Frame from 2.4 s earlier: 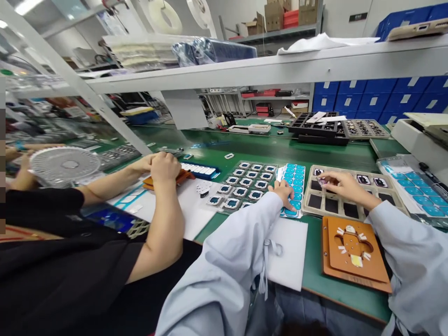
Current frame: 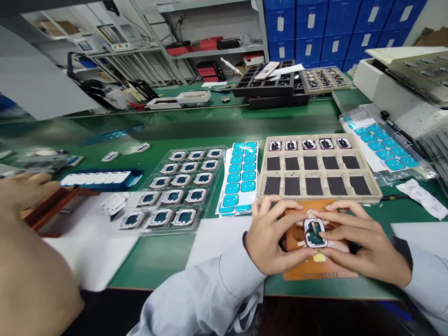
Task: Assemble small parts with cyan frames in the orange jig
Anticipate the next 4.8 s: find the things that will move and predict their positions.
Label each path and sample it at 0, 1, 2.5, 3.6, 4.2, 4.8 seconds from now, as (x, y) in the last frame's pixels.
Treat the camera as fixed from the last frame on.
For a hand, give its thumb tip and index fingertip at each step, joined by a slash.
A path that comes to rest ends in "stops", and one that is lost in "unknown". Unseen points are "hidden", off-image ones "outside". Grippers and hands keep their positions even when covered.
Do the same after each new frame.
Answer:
purple and white watch casing: (314, 232) (329, 255) (205, 139) stops
purple and white watch casing: (343, 143) (343, 143) (343, 143) (342, 179) (334, 216) (332, 216)
left hand: (318, 254)/(309, 218) (327, 267)/(314, 220) (249, 195)/(244, 182) (317, 241)/(331, 240) (316, 280)/(320, 240) (314, 298)/(322, 239)
right hand: (325, 244)/(324, 241) (337, 256)/(326, 254) (347, 170)/(339, 168) (350, 180)/(343, 171) (337, 233)/(338, 227) (343, 228)/(337, 216)

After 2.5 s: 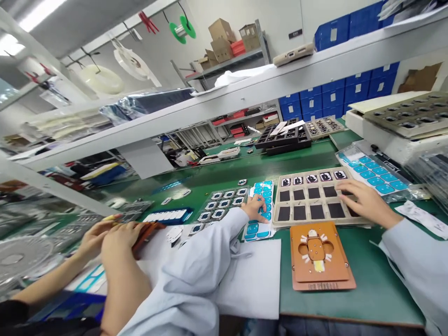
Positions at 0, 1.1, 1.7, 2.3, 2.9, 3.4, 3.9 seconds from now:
purple and white watch casing: (339, 175) (331, 202) (329, 233) (327, 233) (326, 231) stops
left hand: (268, 224)/(264, 214) (314, 251)/(325, 250) (313, 279)/(318, 252) (311, 291)/(319, 251) (321, 292)/(323, 248) (313, 292)/(319, 250) (314, 295)/(320, 248)
right hand: (340, 195)/(335, 194) (333, 201)/(333, 196) (331, 245)/(334, 242) (336, 242)/(330, 231) (334, 240)/(331, 232) (333, 237)/(327, 230) (332, 236)/(326, 229)

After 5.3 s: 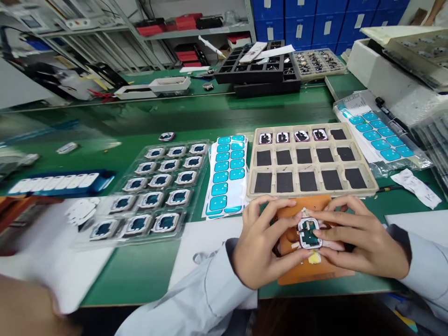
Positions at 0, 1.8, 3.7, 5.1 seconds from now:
purple and white watch casing: (309, 233) hidden hidden (163, 141)
purple and white watch casing: (320, 134) (320, 134) hidden (326, 216)
right hand: (321, 244)/(318, 237) (328, 241)/(320, 236) (337, 181)/(332, 178) (338, 233)/(334, 227)

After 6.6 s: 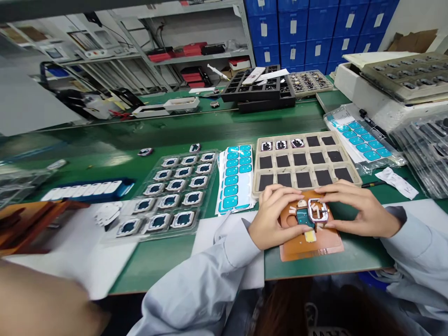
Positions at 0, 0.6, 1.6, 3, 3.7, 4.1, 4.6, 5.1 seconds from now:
purple and white watch casing: (318, 210) (304, 216) (314, 224) (316, 222) (316, 222) (314, 220) (211, 130) (200, 142)
cyan-framed lens: (305, 218) (305, 219) (311, 223) (312, 220) (312, 224) (310, 221) (210, 134) hidden
left hand: (312, 231)/(304, 200) (306, 237)/(300, 205) (317, 250)/(314, 205) (316, 234)/(309, 208) (305, 225)/(302, 232) (311, 236)/(315, 228) (222, 138)/(220, 131) (242, 175)/(241, 165)
right hand: (324, 220)/(317, 202) (313, 227)/(308, 214) (318, 236)/(318, 211) (327, 231)/(323, 229) (325, 234)/(323, 241) (322, 233)/(317, 235) (322, 222)/(316, 224) (322, 216)/(322, 222)

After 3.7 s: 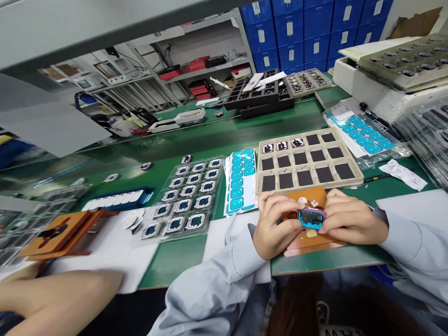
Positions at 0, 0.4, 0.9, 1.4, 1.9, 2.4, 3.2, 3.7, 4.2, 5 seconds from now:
purple and white watch casing: (311, 217) (309, 215) (215, 137) (206, 150) stops
purple and white watch casing: (298, 142) (298, 142) (298, 142) (298, 142) (298, 142) (298, 142) (298, 142) (293, 140) (314, 197) (303, 213)
cyan-framed lens: (311, 219) (309, 217) (215, 141) hidden hidden hidden hidden hidden hidden hidden
left hand: (304, 221)/(302, 228) (310, 231)/(314, 223) (226, 144)/(224, 137) (247, 178)/(245, 168) (249, 168)/(246, 161) (250, 168)/(247, 162) (305, 219)/(310, 213) (297, 221)/(308, 216) (302, 235)/(308, 223) (309, 233)/(300, 200)
right hand: (323, 228)/(321, 235) (321, 228)/(316, 230) (322, 217)/(316, 219) (321, 212)/(322, 218) (326, 212)/(324, 211) (327, 208)/(324, 208) (295, 152)/(294, 150) (286, 140)/(287, 142) (320, 200)/(316, 189) (311, 225)/(310, 216)

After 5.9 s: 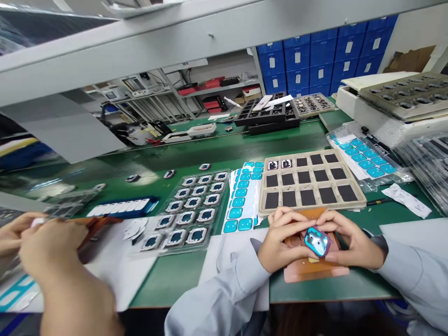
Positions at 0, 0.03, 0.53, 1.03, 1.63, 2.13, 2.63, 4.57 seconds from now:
purple and white watch casing: (317, 243) (317, 243) (319, 240) (233, 160) (218, 165) stops
left hand: (320, 264)/(319, 224) (320, 263)/(318, 224) (320, 267)/(315, 228) (241, 162)/(238, 158) (253, 175)/(250, 169) stops
right hand: (322, 258)/(316, 228) (323, 257)/(315, 229) (326, 247)/(321, 241) (321, 227)/(323, 232) (322, 235)/(323, 239) unknown

